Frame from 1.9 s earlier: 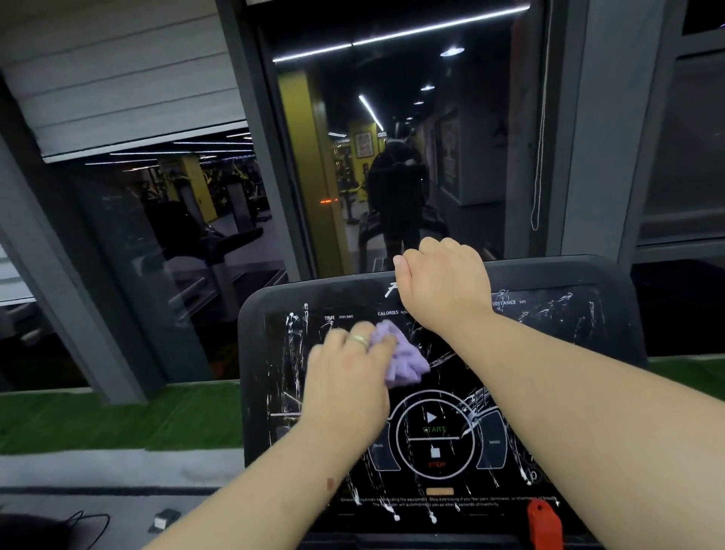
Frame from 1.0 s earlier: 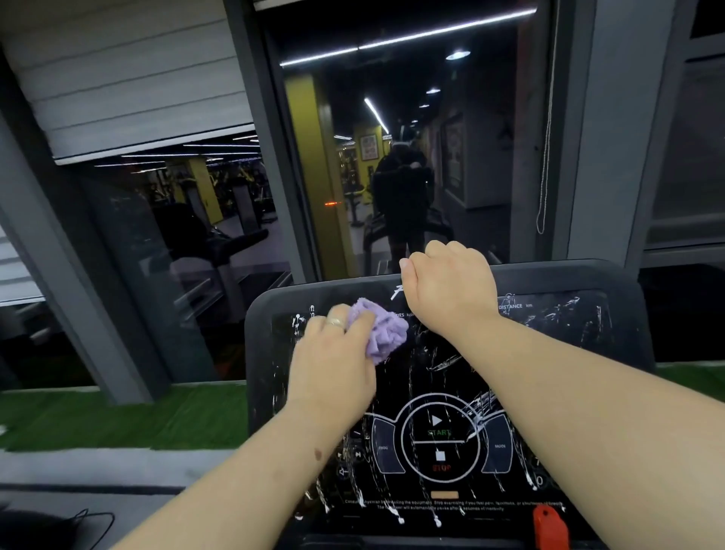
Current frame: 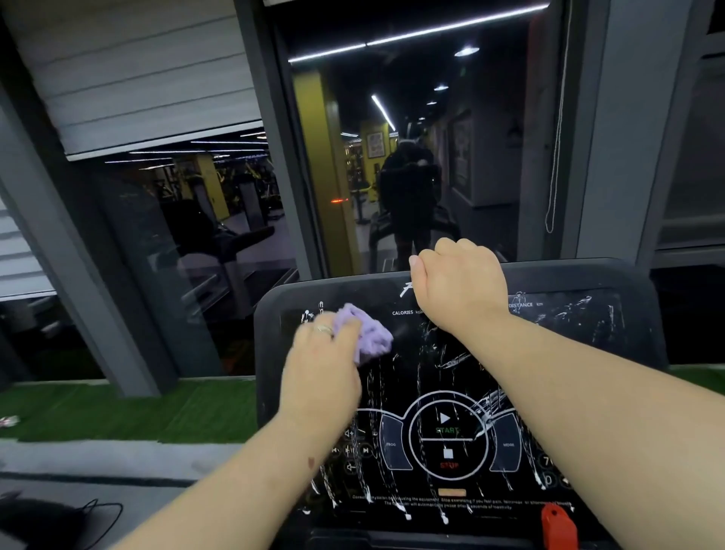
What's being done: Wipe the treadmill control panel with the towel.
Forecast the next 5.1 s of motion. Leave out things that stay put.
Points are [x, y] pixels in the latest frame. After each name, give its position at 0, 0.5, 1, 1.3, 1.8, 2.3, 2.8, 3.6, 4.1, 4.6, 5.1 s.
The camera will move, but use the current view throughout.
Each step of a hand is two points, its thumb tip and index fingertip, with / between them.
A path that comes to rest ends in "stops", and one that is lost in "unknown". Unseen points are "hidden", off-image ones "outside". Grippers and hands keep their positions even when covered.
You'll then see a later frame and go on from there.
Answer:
small purple towel: [365, 332] [370, 354] [369, 351] [370, 355] [351, 333] [410, 395] [386, 348] [410, 364] [438, 370] [435, 354] [393, 390]
left hand: [337, 367]/[351, 332] [338, 380]/[353, 351] [341, 388]/[353, 355] [339, 386]/[354, 356] [324, 368]/[335, 333] [376, 431]/[399, 388] [353, 380]/[369, 343] [381, 405]/[394, 360] [405, 400]/[422, 357] [403, 394]/[418, 342] [360, 408]/[381, 384]

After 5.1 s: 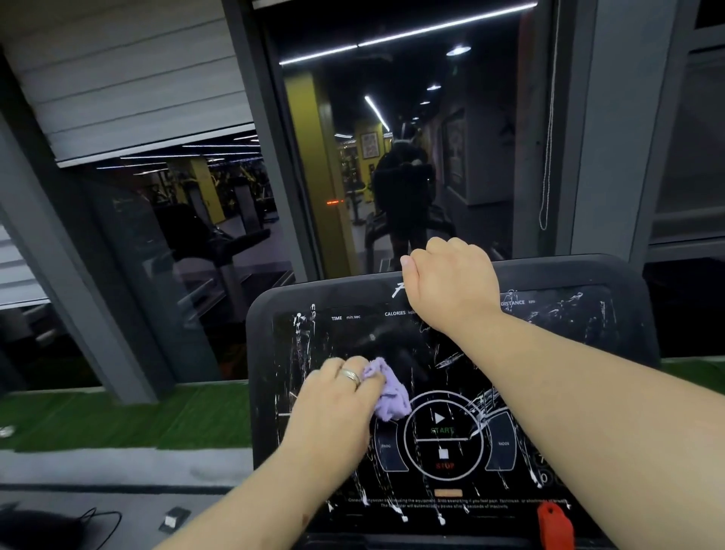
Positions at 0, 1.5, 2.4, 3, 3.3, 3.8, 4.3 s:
small purple towel: [387, 391] [330, 334] [315, 326] [333, 327] [330, 324] [324, 325] [341, 330]
left hand: [355, 410]/[375, 386] [310, 368]/[316, 334] [298, 360]/[301, 323] [309, 362]/[315, 325] [314, 359]/[311, 303] [306, 358]/[300, 303] [318, 370]/[320, 311]

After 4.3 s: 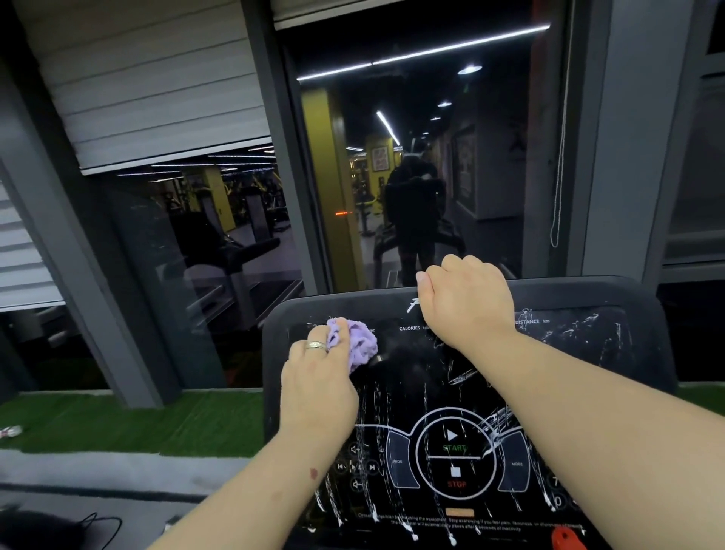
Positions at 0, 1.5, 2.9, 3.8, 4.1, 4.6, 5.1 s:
small purple towel: [356, 342] [326, 346] [333, 374] [342, 388] [354, 363] [368, 374] [429, 326]
left hand: [332, 382]/[335, 323] [310, 387]/[307, 331] [299, 397]/[321, 359] [302, 414]/[327, 378] [337, 375]/[357, 349] [374, 394]/[371, 325] [397, 359]/[403, 273]
right hand: [429, 270]/[446, 294] [429, 271]/[444, 294] [430, 270]/[446, 295] [430, 270]/[445, 293] [426, 274]/[432, 288] [383, 393]/[360, 377] [452, 348]/[449, 345]

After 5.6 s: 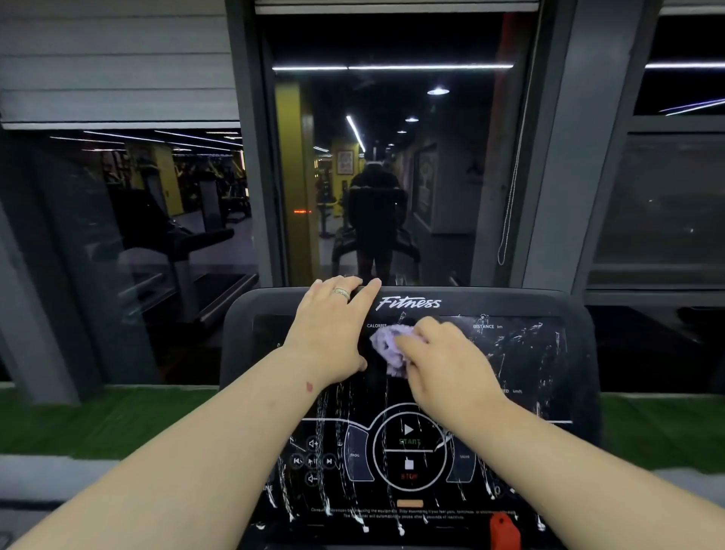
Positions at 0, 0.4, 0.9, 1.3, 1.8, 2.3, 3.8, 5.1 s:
small purple towel: [391, 347] [391, 337] [384, 346] [397, 331] [392, 349] [432, 321] [456, 325] [424, 334]
left hand: [369, 361]/[374, 273] [370, 359]/[374, 271] [369, 358]/[372, 273] [369, 359]/[373, 272] [368, 359]/[373, 273] [364, 352]/[375, 274] [401, 327]/[434, 274] [386, 329]/[417, 274]
right hand: [416, 365]/[406, 356] [413, 338]/[406, 337] [404, 361]/[396, 358] [416, 323]/[409, 331] [412, 358]/[402, 344] [454, 320]/[440, 313] [476, 321]/[469, 326] [444, 328]/[439, 336]

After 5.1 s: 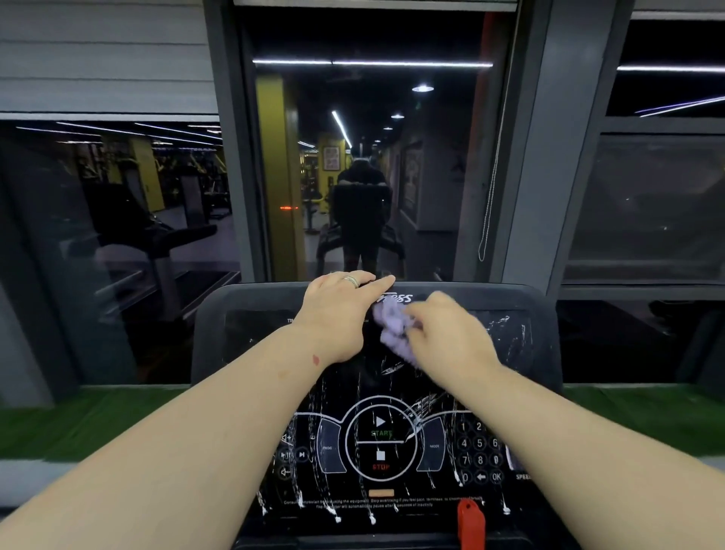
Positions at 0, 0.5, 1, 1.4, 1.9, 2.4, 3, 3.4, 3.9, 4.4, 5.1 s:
small purple towel: [395, 328] [400, 321] [400, 343] [422, 329] [440, 309] [436, 347] [446, 341] [464, 320] [458, 349] [461, 333] [465, 344]
left hand: [359, 324]/[389, 269] [355, 324]/[390, 269] [356, 323]/[391, 269] [362, 331]/[391, 269] [391, 332]/[402, 270] [402, 331]/[415, 269] [411, 332]/[426, 266] [414, 332]/[426, 266] [412, 332]/[425, 266] [411, 332]/[424, 268] [437, 326]/[435, 266]
right hand: [414, 322]/[410, 329] [427, 340]/[411, 317] [412, 370]/[405, 357] [438, 350]/[419, 340] [449, 305]/[437, 299] [440, 344]/[431, 340] [454, 327]/[444, 328] [475, 305]/[466, 304] [465, 329]/[458, 337] [468, 327]/[459, 326] [474, 344]/[461, 334]

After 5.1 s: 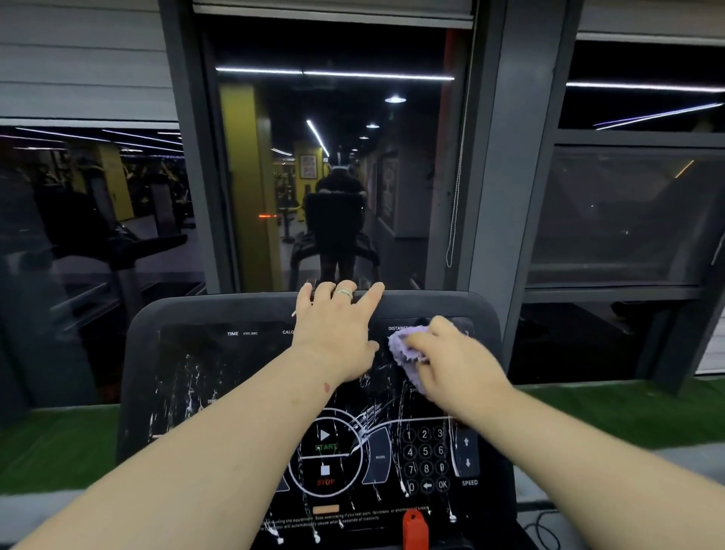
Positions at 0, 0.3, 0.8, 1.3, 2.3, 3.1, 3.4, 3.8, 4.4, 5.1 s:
small purple towel: [408, 353] [405, 354] [403, 323] [398, 329] [448, 331] [447, 346] [455, 340] [462, 355] [455, 354] [455, 356]
left hand: [381, 335]/[378, 275] [379, 336]/[377, 277] [382, 330]/[376, 287] [381, 330]/[378, 285] [405, 329]/[406, 278] [421, 330]/[408, 285] [425, 329]/[414, 284] [434, 333]/[414, 287] stops
right hand: [416, 351]/[404, 343] [411, 371]/[408, 363] [413, 319]/[409, 313] [406, 323]/[401, 321] [458, 323]/[454, 327] [456, 359]/[454, 360] [465, 350]/[460, 349] [472, 357]/[465, 358] [463, 358]/[457, 358] [463, 336]/[455, 341]

